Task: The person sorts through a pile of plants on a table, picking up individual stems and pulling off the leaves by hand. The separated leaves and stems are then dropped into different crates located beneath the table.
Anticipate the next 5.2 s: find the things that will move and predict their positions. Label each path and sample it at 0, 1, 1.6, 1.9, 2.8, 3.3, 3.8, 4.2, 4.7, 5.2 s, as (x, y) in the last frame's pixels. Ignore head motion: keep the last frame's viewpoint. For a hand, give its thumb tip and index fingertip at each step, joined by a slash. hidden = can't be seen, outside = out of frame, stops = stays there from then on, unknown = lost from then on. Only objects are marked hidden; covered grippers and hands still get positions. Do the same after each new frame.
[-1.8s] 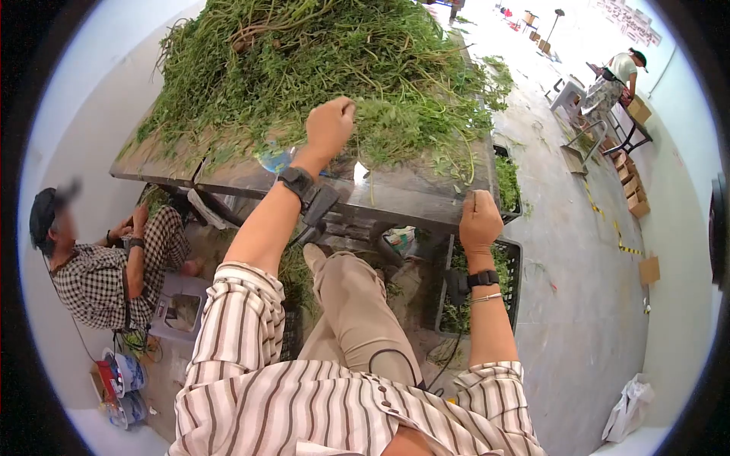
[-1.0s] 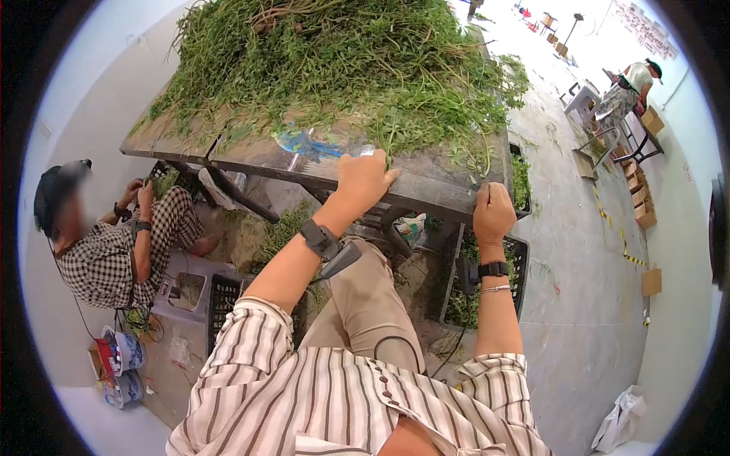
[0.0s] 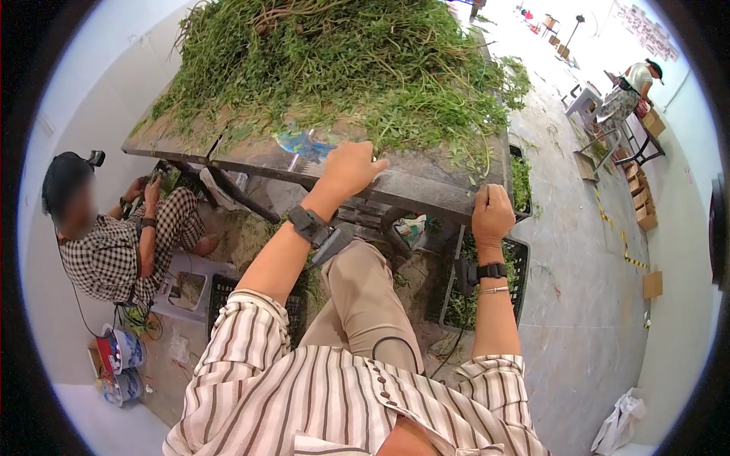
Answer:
small leafy green stem: (399, 125) (400, 120) (391, 111) (392, 111) (391, 113) (397, 115) (394, 113) (386, 112) (386, 114) (377, 119)
handful of green leaves: hidden hidden hidden hidden hidden (446, 132) (462, 127) (417, 114) (435, 102) (392, 97)
left hand: (380, 163)/(363, 158) (369, 140)/(358, 146) (366, 132)/(362, 142) (366, 135)/(363, 140) (365, 138)/(362, 138) (364, 137)/(359, 134) (363, 137)/(359, 135) (365, 137)/(360, 136) (368, 141)/(364, 137) (373, 137)/(369, 139)
right hand: (484, 188)/(487, 194) (484, 188)/(487, 194) (484, 190)/(487, 196) (474, 166)/(475, 165) (416, 153)/(434, 129) (442, 139)/(445, 127) (468, 132)/(470, 123) (416, 122)/(419, 121) (433, 103)/(433, 104) (396, 113)/(399, 106)

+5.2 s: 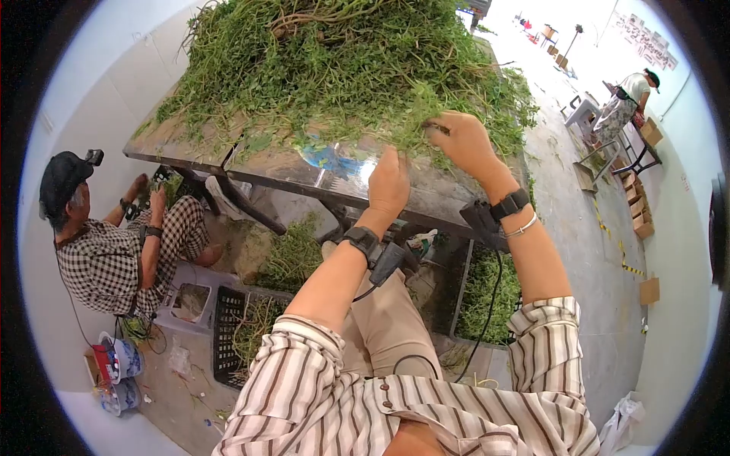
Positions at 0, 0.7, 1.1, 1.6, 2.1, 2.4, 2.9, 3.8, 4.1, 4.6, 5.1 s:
handful of green leaves: (428, 116) (434, 118) (442, 115) (439, 133) (450, 131) (461, 118) (430, 104) (567, 191) (552, 279) hidden hidden
right hand: (432, 132)/(433, 125) (430, 139)/(430, 132) (450, 122)/(453, 111) (438, 146)/(432, 135) (447, 142)/(448, 136) (466, 119)/(466, 116) (436, 136)/(427, 126) (580, 172)/(576, 165) (570, 256)/(577, 244) (564, 205)/(557, 217) (514, 201)/(515, 209)

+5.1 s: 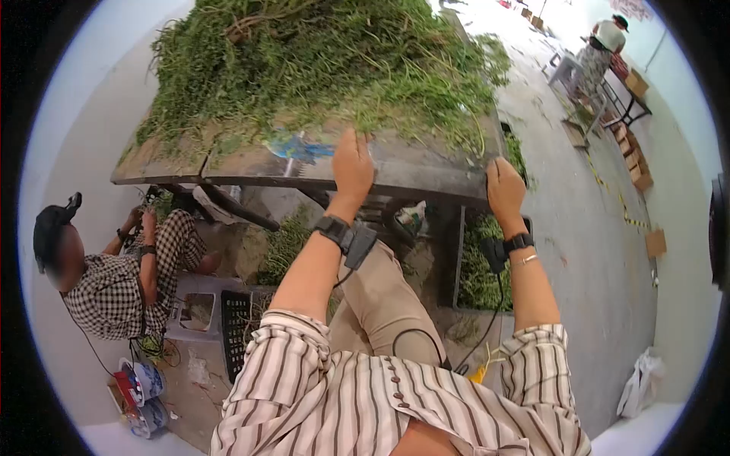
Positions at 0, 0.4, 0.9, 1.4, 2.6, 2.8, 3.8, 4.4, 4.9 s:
small leafy green stem: (363, 119) (284, 207) (256, 308) (272, 313) hidden hidden hidden hidden hidden
large branching plant with brown root: hidden hidden hidden hidden outside outside outside (345, 43) (352, 59)
left hand: (361, 134)/(358, 133) (280, 216)/(282, 215) (249, 317)/(252, 320) (256, 308)/(247, 301) (395, 71)/(390, 52) (370, 42)/(363, 25) (313, 15)/(305, 12) (369, 88)/(361, 85) (369, 89)/(371, 82)

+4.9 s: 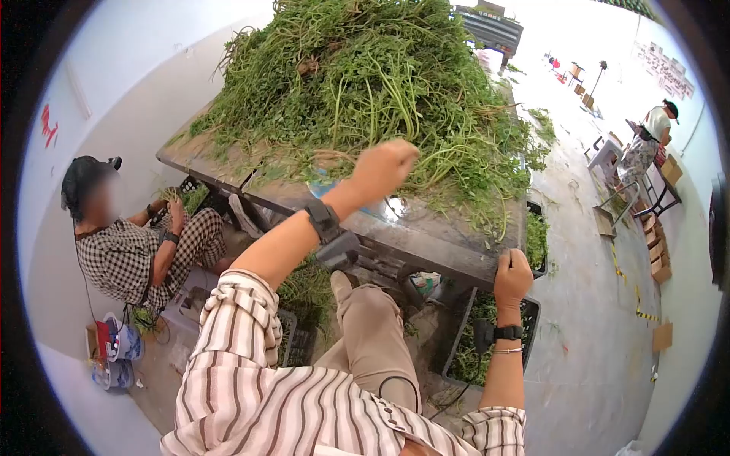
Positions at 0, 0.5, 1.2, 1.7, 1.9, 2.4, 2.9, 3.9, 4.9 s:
large branching plant with brown root: (399, 131) (393, 126) (415, 146) (405, 162) (399, 168) (391, 170) (386, 171) (380, 165) (393, 170)
left hand: (411, 159)/(414, 153) (347, 88)/(346, 98) (397, 160)/(393, 158) (394, 198)/(391, 191) (394, 199)/(391, 193) (393, 199)/(390, 193) (391, 198)/(390, 193) (389, 199)/(386, 194) (400, 209)/(401, 202)
right hand: (507, 252)/(508, 256) (508, 253)/(507, 260) (506, 253)/(507, 261) (505, 252)/(506, 258) (503, 249)/(503, 249) (437, 188)/(436, 179) (433, 171)/(431, 171) (422, 170)/(424, 165) (442, 171)/(447, 183)

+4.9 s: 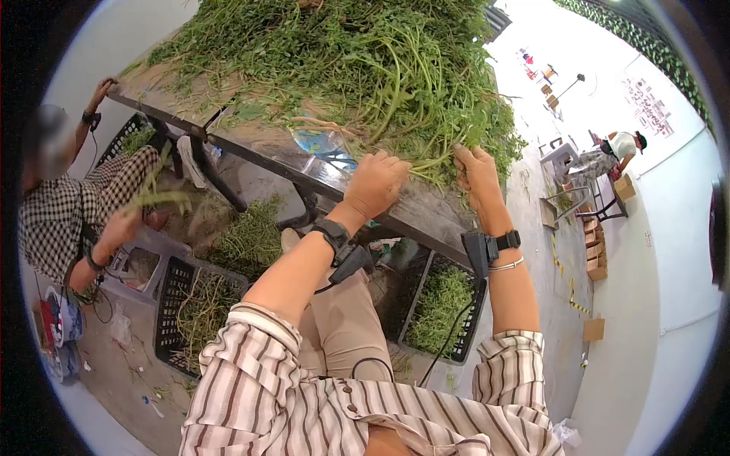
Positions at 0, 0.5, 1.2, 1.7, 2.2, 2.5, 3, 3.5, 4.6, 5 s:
small bunch of green leaves: (468, 137) (485, 152) (487, 148) (473, 156) (475, 154) (494, 150) (449, 142) (463, 137) (514, 150) (486, 142)
right hand: (459, 145)/(461, 158) (481, 154)/(480, 148) (486, 150)/(485, 147) (472, 161)/(471, 147) (472, 155)/(474, 155) (494, 140)/(487, 140) (455, 145)/(442, 136) (471, 150)/(466, 148) (517, 138)/(511, 134) (486, 143)/(484, 136)

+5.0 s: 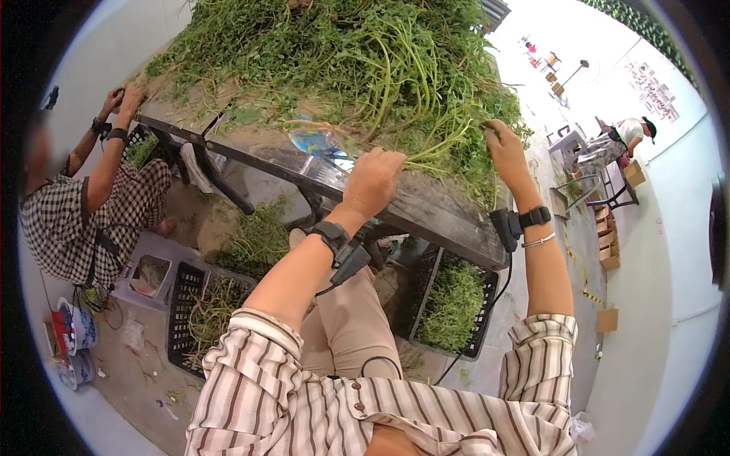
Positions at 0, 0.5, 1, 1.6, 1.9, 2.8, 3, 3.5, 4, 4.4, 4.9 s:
small bunch of green leaves: (487, 131) (476, 135) (499, 143) (493, 137) (487, 138) (500, 162) (505, 159) (491, 148) (485, 155) (504, 164) (525, 158)
left hand: (402, 168)/(404, 158) (396, 165)/(398, 159) (387, 166)/(393, 156) (409, 170)/(413, 146) (406, 172)/(411, 162) (402, 168)/(406, 161) (401, 168)/(406, 160) (406, 171)/(412, 161) (409, 175)/(409, 163) stops
right hand: (487, 132)/(485, 125) (478, 140)/(475, 130) (499, 146)/(502, 143) (493, 139)/(493, 130) (488, 140)/(488, 130) (501, 166)/(507, 165) (504, 159)/(509, 160) (491, 148)/(493, 147) (485, 157)/(490, 154) (504, 167)/(509, 165) (534, 145)/(528, 141)

